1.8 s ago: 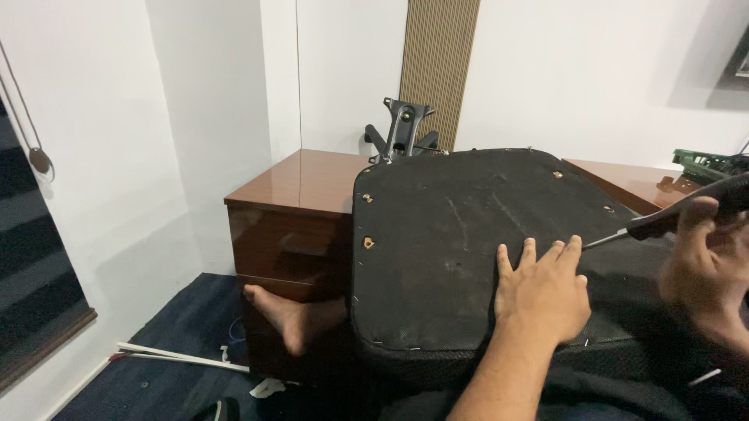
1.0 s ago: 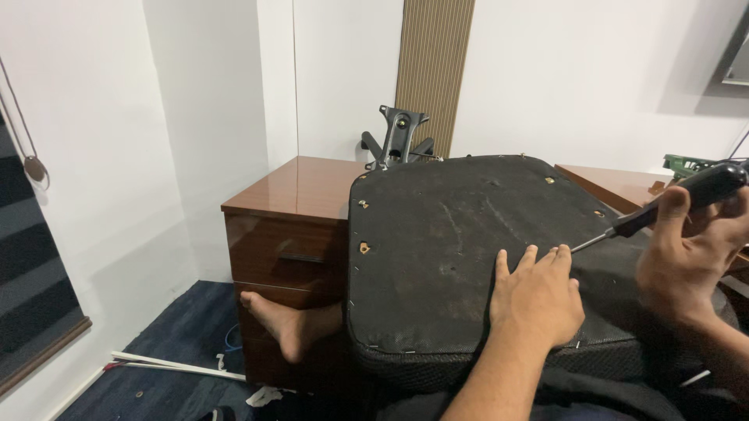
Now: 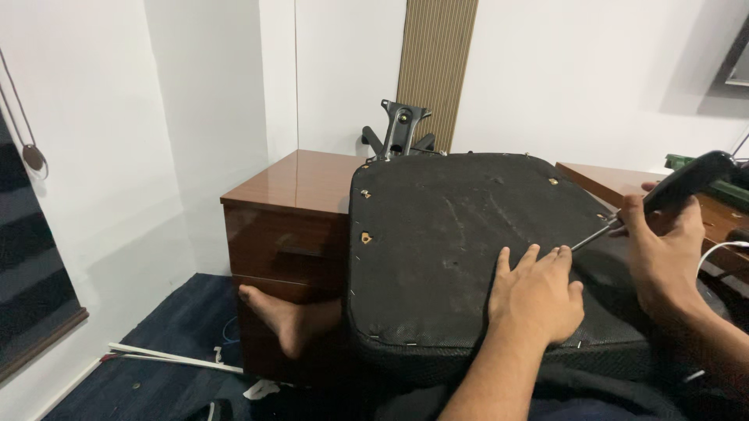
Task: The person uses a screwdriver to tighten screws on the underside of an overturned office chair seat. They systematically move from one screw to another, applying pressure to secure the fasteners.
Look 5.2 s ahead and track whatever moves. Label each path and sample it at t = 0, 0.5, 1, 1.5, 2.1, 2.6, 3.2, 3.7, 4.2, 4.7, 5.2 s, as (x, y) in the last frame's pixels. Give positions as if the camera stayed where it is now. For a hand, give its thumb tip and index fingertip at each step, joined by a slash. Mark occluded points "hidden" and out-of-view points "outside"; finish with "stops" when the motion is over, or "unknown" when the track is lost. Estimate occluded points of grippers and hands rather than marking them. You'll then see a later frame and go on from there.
black-handled screwdriver: (655, 199) (646, 192) (648, 193) (645, 195) (643, 196) (657, 208) (661, 220) (663, 213) (655, 203) (652, 206) (648, 198)
right hand: (628, 200)/(649, 193) (632, 204)/(643, 184) (609, 204)/(631, 197) (629, 203)/(633, 177) (630, 202)/(651, 192) (626, 202)/(648, 209) (657, 201)/(674, 202) (657, 199)/(679, 199) (645, 209)/(669, 196) (634, 202)/(678, 191) (642, 204)/(660, 199)

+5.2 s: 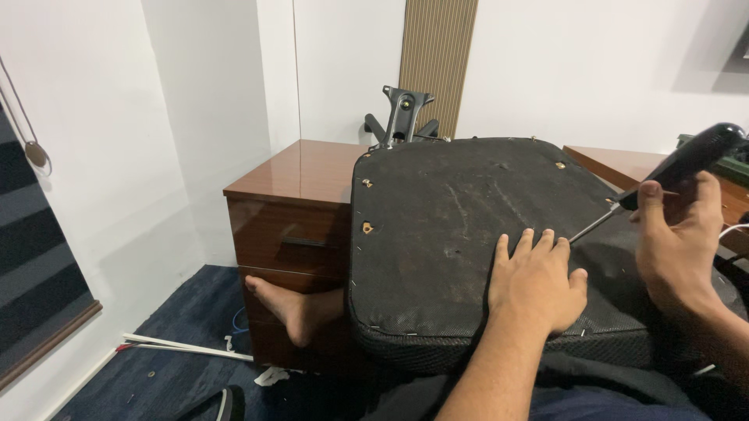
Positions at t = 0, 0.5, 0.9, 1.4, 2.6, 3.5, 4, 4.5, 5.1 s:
black-handled screwdriver: (655, 181) (630, 167) (642, 177) (704, 199) (736, 213) outside outside (673, 184) (677, 190)
black office chair seat: (515, 243) (516, 244) (520, 244) (547, 233) (582, 242) (592, 247) (584, 249) (559, 262) (560, 262)
left hand: (580, 273)/(558, 237) (578, 268)/(558, 235) (579, 273)/(553, 233) (622, 286)/(604, 242) (701, 362)/(657, 286) (650, 295)/(598, 239) (478, 249)/(438, 277) (452, 272)/(396, 304) (617, 282)/(572, 231)
right hand: (649, 188)/(668, 182) (621, 173)/(630, 157) (628, 187)/(632, 174) (694, 196)/(698, 179) (745, 203)/(727, 209) (741, 202)/outside (737, 195)/(739, 199) (667, 185)/(662, 187) (662, 200)/(675, 195)

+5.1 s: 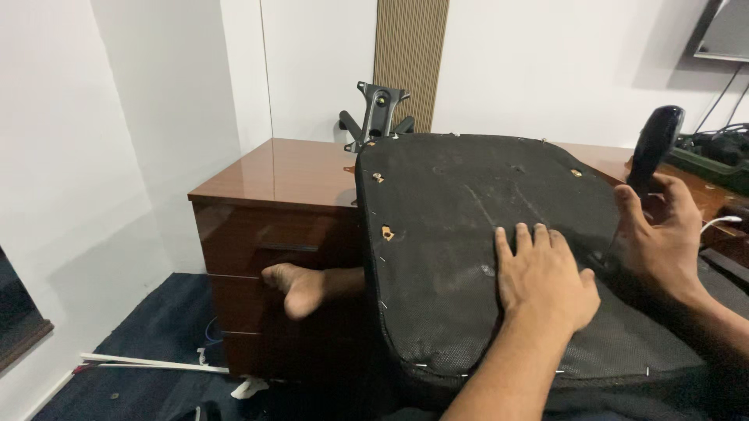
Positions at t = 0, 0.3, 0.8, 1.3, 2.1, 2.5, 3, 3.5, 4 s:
black-handled screwdriver: (637, 181) (657, 182) (670, 178) (658, 174) (532, 175) (530, 186) (527, 185) (511, 188) (510, 183)
left hand: (586, 272)/(542, 224) (603, 270)/(580, 214) (605, 268)/(593, 246) (604, 269)/(565, 223) (602, 274)/(588, 286) (517, 251)/(509, 251) (494, 263)/(490, 266) stops
right hand: (623, 191)/(635, 186) (637, 191)/(652, 187) (653, 189)/(644, 189) (657, 177)/(649, 174) (541, 167)/(533, 164) (537, 179)/(527, 183) (531, 183)/(511, 178) (527, 179)/(505, 177) (513, 184)/(495, 175)

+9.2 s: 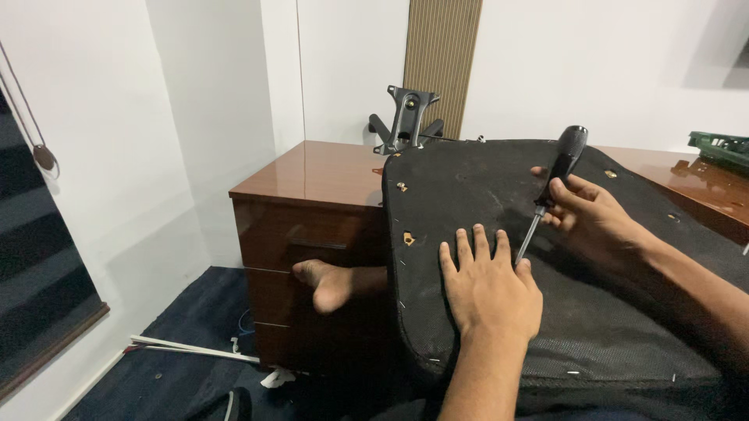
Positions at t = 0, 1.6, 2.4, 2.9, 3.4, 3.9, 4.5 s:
black-handled screwdriver: (548, 194) (548, 199) (558, 213) (564, 215) (566, 217) (557, 209) (717, 151)
left hand: (524, 260)/(495, 231) (521, 263)/(500, 232) (519, 267)/(498, 233) (520, 267)/(497, 234) (520, 267)/(497, 233) (521, 267)/(504, 239) (683, 346)/(696, 308)
right hand: (554, 182)/(531, 175) (565, 176)/(553, 174) (595, 181)/(584, 167) (600, 178)/(592, 177) (609, 180)/(598, 167) (562, 187)/(568, 187) (736, 147)/(718, 163)

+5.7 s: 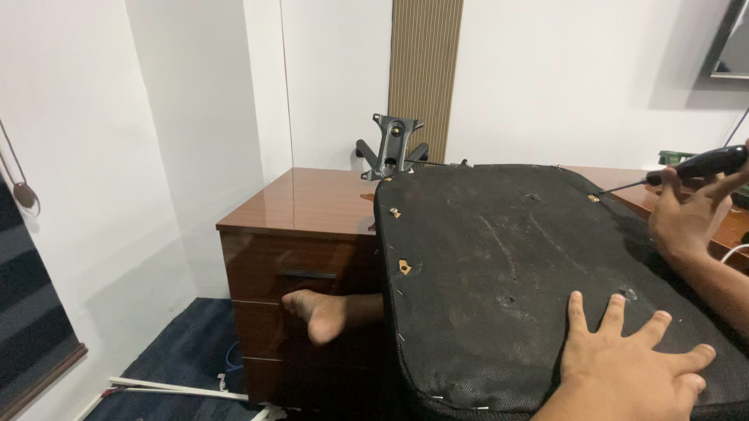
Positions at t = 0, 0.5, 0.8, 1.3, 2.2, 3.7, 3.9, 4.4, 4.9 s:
black-handled screwdriver: (672, 174) (673, 176) (673, 177) (675, 176) (663, 180) (604, 215) (609, 214) (637, 206) (677, 208)
small dark screw: hidden hidden hidden (595, 197) (582, 203) (624, 319) hidden hidden hidden
left hand: (696, 380)/(713, 355) (698, 382)/(713, 356) (698, 382)/(715, 357) (697, 381)/(712, 357) (696, 382)/(710, 358) (637, 329)/(581, 251) (643, 334)/(640, 266) (631, 342)/(636, 345) (604, 336)/(599, 320)
right hand: (674, 184)/(743, 160) (671, 186)/(735, 157) (670, 188)/(747, 168) (669, 188)/outside (658, 190)/(742, 169) (621, 195)/(596, 201) (622, 191)/(594, 198) (655, 192)/(671, 193) (689, 200)/(696, 199)

